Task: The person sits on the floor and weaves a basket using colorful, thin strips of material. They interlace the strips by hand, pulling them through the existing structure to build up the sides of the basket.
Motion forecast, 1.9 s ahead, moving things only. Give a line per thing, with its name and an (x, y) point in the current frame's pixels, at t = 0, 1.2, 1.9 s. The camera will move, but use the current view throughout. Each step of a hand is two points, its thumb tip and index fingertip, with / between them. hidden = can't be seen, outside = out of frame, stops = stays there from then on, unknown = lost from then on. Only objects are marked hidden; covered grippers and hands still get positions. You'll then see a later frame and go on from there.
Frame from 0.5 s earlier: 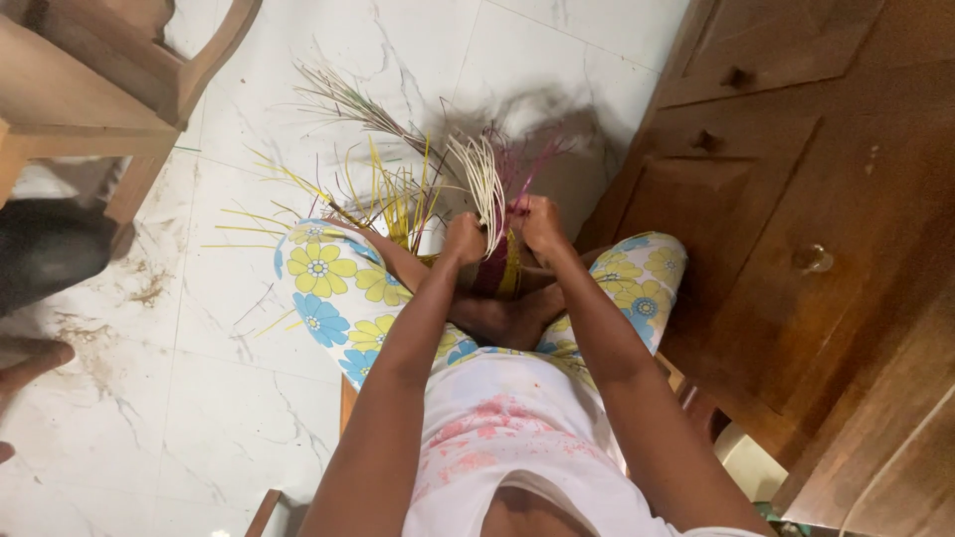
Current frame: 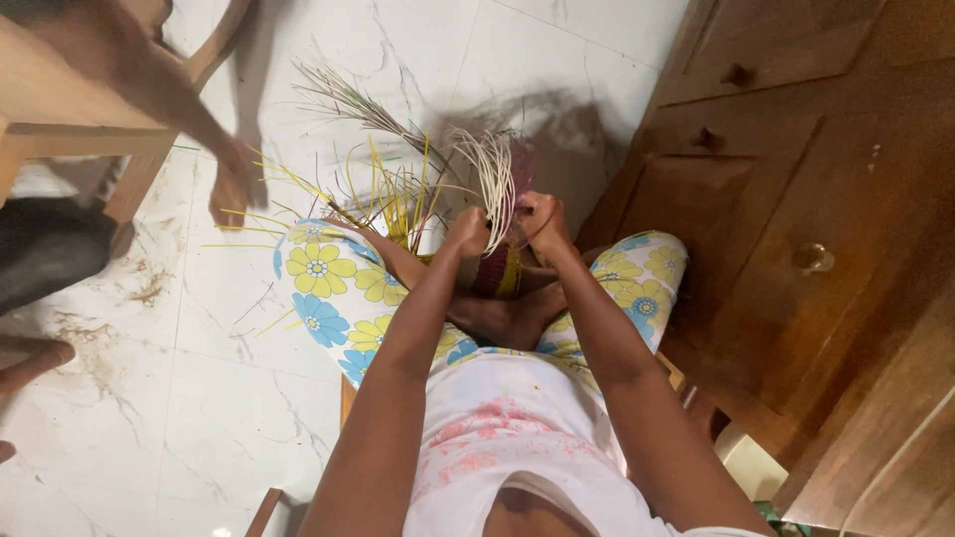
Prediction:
bunch of cream strips: (494, 179) (542, 203) (561, 328)
left hand: (486, 231)/(483, 235) (469, 159)/(469, 159) (502, 170)/(479, 136)
right hand: (511, 210)/(508, 207) (630, 348)/(635, 351) (660, 337)/(661, 342)

